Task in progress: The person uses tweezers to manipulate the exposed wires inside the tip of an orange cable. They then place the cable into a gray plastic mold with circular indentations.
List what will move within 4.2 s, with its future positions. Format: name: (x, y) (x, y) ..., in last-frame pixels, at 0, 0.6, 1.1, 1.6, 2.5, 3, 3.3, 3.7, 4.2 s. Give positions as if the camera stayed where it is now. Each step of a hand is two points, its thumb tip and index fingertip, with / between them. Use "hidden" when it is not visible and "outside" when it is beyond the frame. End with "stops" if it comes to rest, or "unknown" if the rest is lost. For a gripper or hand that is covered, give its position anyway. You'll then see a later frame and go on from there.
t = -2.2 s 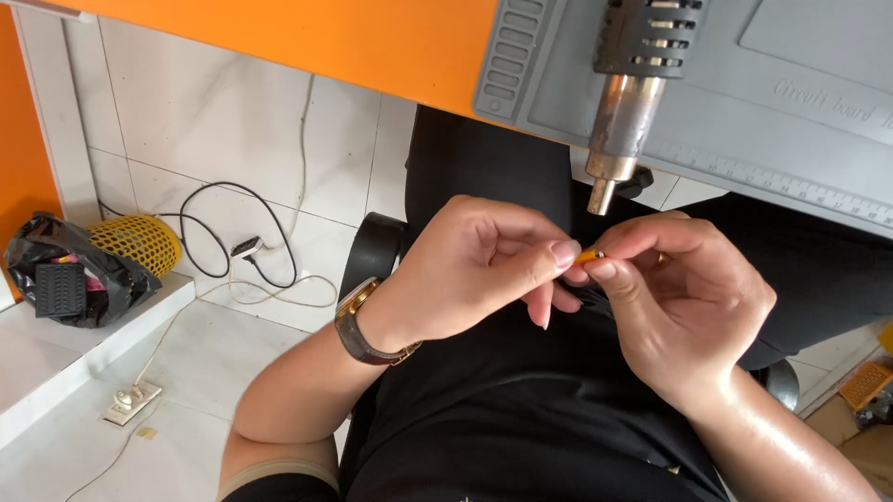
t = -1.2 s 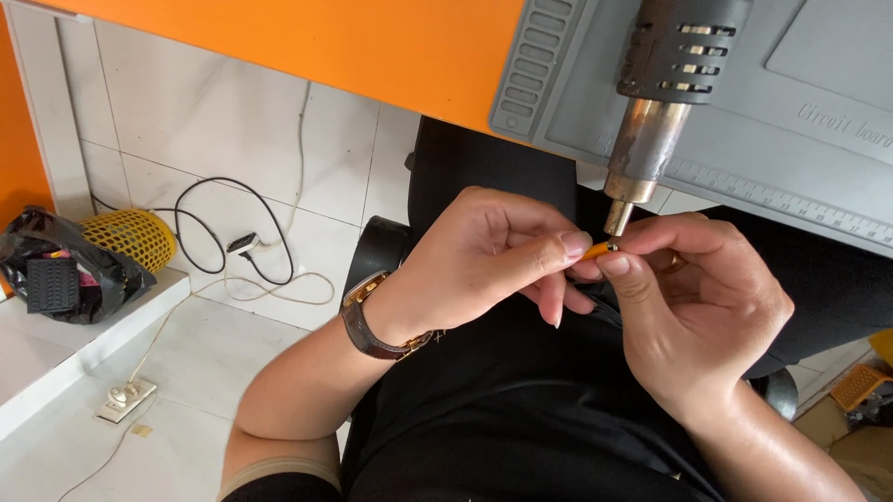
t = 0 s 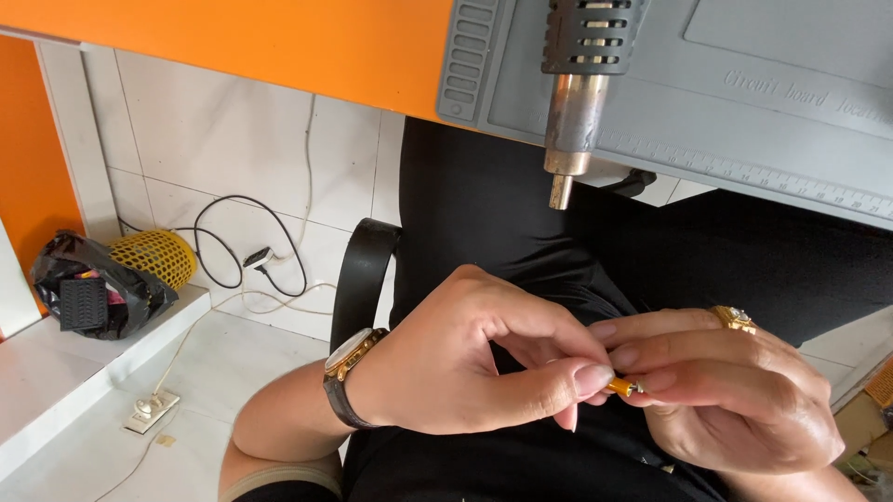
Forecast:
small orange cable piece with white end and metal tip: (619, 386) (625, 376) (595, 397) (567, 357) (712, 417) (711, 406) (708, 400) (712, 394) (722, 393)
silver metal tweezers: hidden hidden hidden hidden (768, 462) (755, 458) (761, 453) (761, 441) (791, 450)
left hand: (597, 384)/(605, 388) (606, 374)/(622, 370) (612, 408)/(613, 388) (580, 351)/(585, 326) (726, 435)/(730, 405) (721, 422)/(722, 399) (716, 416)/(718, 395) (717, 412)/(720, 391) (729, 422)/(737, 389)
right hand: (612, 390)/(653, 385) (683, 417)/(706, 385) outside unknown

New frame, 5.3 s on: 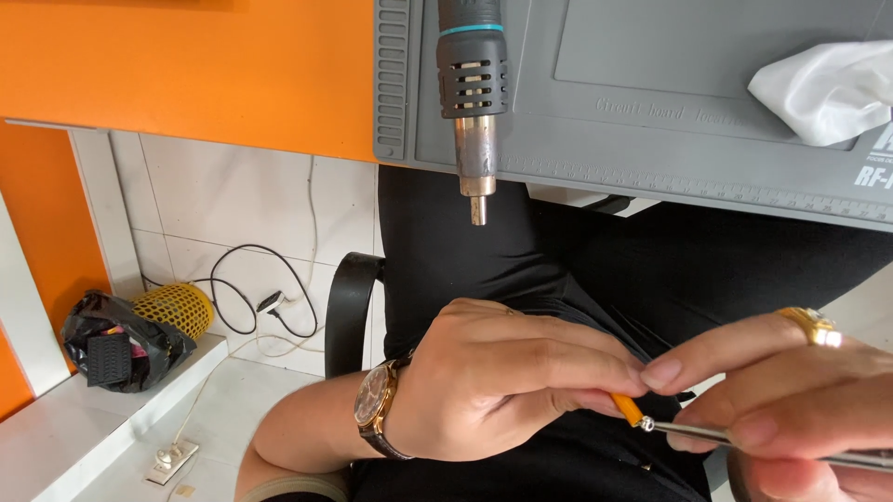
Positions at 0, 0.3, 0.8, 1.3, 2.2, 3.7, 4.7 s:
small orange cable piece with white end and metal tip: (627, 407) (630, 418) (629, 421) (608, 394) (583, 399) (589, 425) (570, 414)
silver metal tweezers: (767, 445) (782, 373) (781, 359) (749, 414) (659, 464) (649, 429) (637, 422)
left hand: (622, 400)/(633, 381) (618, 404)/(635, 388) (621, 424)/(634, 394) (601, 404)/(619, 384) (570, 397)/(595, 393) (575, 421)/(596, 397) (560, 409)/(578, 387)
right hand: (784, 463)/(752, 439) (766, 399)/(721, 405) (754, 408)/(719, 405) (715, 440)/(714, 473) outside/(648, 463) (663, 426)/(641, 396) (643, 397)/(644, 379)

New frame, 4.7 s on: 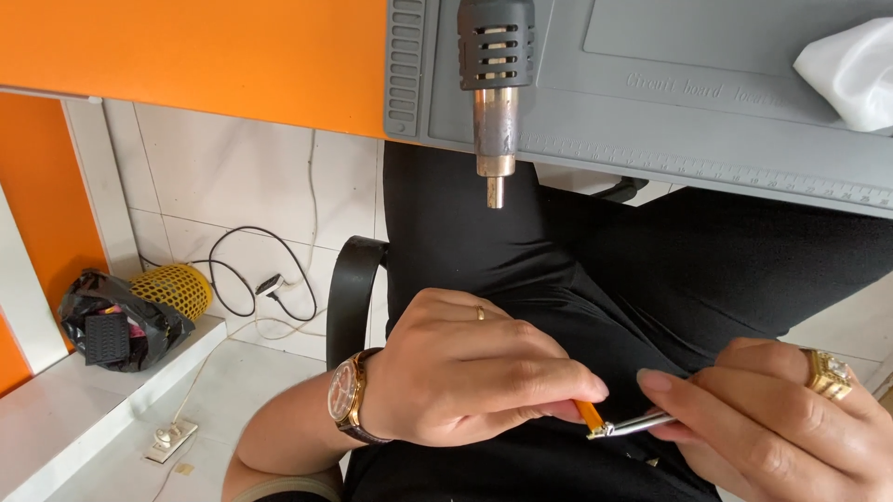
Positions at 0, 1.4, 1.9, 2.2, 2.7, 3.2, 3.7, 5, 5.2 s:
small orange cable piece with white end and metal tip: (589, 414) (584, 424) (572, 392) (562, 382) (562, 367) (562, 348) (575, 369) (582, 361) (577, 353)
silver metal tweezers: (653, 421) (637, 433) (649, 465) (644, 424) (640, 390) (628, 374) (635, 423) (722, 342) (735, 330)
left hand: (577, 409)/(597, 386) (577, 414)/(591, 390) (565, 394)/(579, 367) (559, 383)/(568, 351) (558, 375)/(561, 340) (561, 352)/(567, 325) (572, 373)/(589, 353) (579, 354)/(581, 327) (570, 351)/(574, 322)
right hand: (660, 396)/(661, 377) (648, 401)/(656, 396) (643, 426)/(660, 414) (653, 392)/(663, 380) (668, 379)/(660, 366) (643, 364)/(642, 345) (645, 401)/(647, 381) (746, 333)/(725, 319) (740, 346)/(705, 306)

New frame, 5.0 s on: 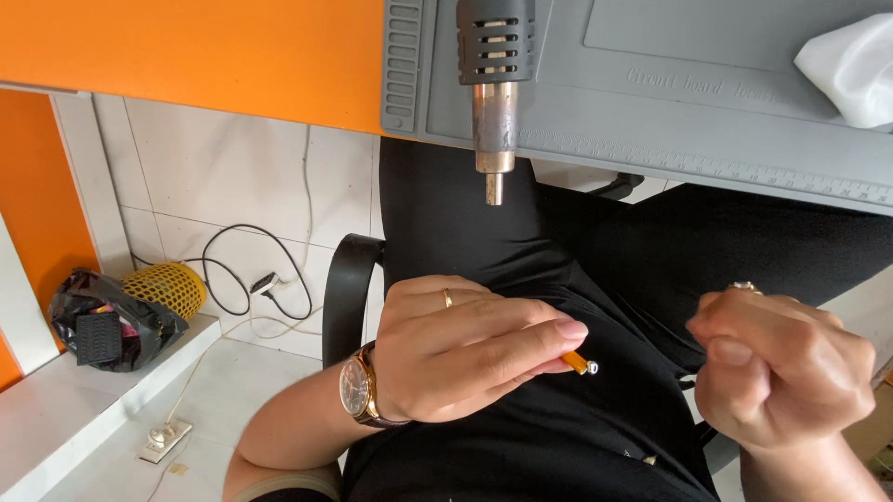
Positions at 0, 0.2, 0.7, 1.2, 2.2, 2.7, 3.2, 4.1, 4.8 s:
small orange cable piece with white end and metal tip: (575, 361) (570, 353) (553, 352) (550, 370) (572, 389) (570, 385) (573, 386) (540, 359) (536, 347)
silver metal tweezers: (714, 341) (727, 329) (611, 299) (710, 403) (649, 444) (635, 441) (633, 443) (626, 419) (609, 377)
left hand: (573, 354)/(574, 327) (564, 351)/(567, 322) (554, 359)/(549, 331) (567, 391)/(551, 360) (579, 406)/(562, 378) (585, 410)/(565, 378) (588, 409)/(573, 376) (558, 379)/(542, 361) (553, 364)/(536, 347)
right hand: (738, 332)/(717, 318) (731, 346)/(698, 305) (624, 311)/(575, 265) (791, 472)/(761, 452) (664, 475)/(613, 383) (651, 490)/(618, 392) (643, 488)/(625, 393) (606, 438)/(588, 434) (623, 396)/(617, 395)

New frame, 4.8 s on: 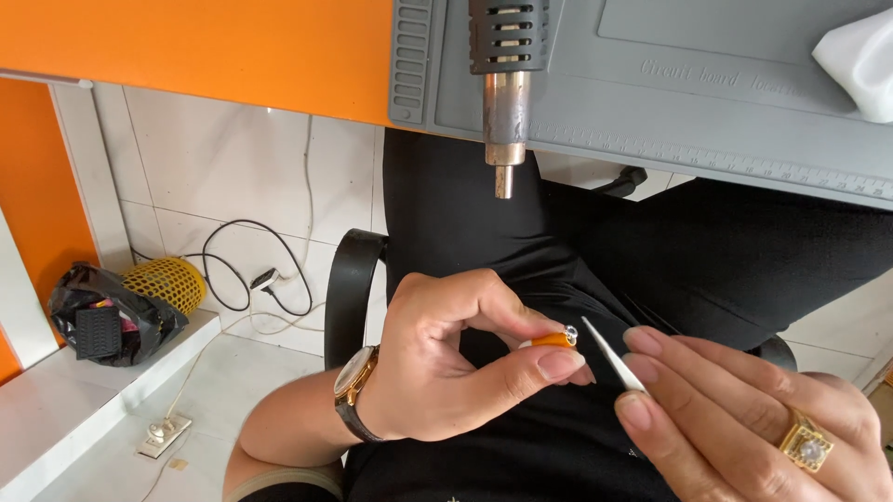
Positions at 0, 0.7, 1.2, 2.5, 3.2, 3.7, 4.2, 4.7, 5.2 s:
small orange cable piece with white end and metal tip: (551, 340) (581, 370) (580, 364) (586, 366) (583, 362) (578, 353) (564, 322) (557, 304) (550, 297)
silver metal tweezers: (624, 372) (663, 429) (657, 427) (634, 424) (641, 422) (641, 409) (632, 377) (612, 346) (612, 347)
left hand: (569, 358)/(550, 341) (588, 390)/(581, 356) (589, 387)/(578, 351) (595, 389)/(583, 366) (594, 387)/(585, 362) (587, 374)/(578, 355) (565, 335)/(557, 325) (549, 321)/(560, 300) (539, 313)/(551, 292)
right hand: (638, 391)/(633, 391) (704, 460)/(663, 400) (670, 452)/(643, 405) (636, 469)/(653, 407) (646, 457)/(651, 402) (641, 431)/(629, 376) (624, 406)/(597, 383) (659, 431)/(626, 369) (643, 395)/(641, 375)

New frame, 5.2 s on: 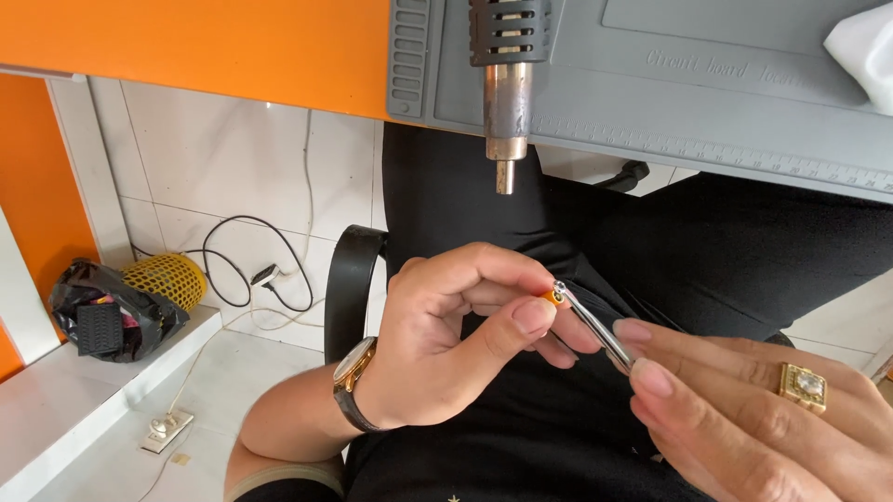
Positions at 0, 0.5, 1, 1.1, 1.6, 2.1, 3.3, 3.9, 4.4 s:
small orange cable piece with white end and metal tip: (551, 297) (553, 301) (555, 303) (555, 303) (558, 308) (557, 312) (562, 330) (570, 332) (568, 321)
silver metal tweezers: (614, 347) (617, 361) (621, 360) (621, 360) (625, 365) (627, 368) (658, 375) (662, 386) (645, 368)
left hand: (540, 313)/(553, 292) (543, 317)/(555, 293) (544, 319)/(556, 294) (543, 318)/(555, 294) (544, 324)/(556, 300) (545, 325)/(556, 301) (547, 336)/(575, 313) (552, 332)/(586, 316) (549, 331)/(581, 283)
right hand: (645, 396)/(644, 376) (632, 373)/(629, 382) (640, 380)/(635, 384) (641, 380)/(636, 384) (646, 390)/(641, 388) (650, 394)/(641, 394) (683, 424)/(677, 403) (673, 448)/(682, 421) (673, 400)/(668, 391)

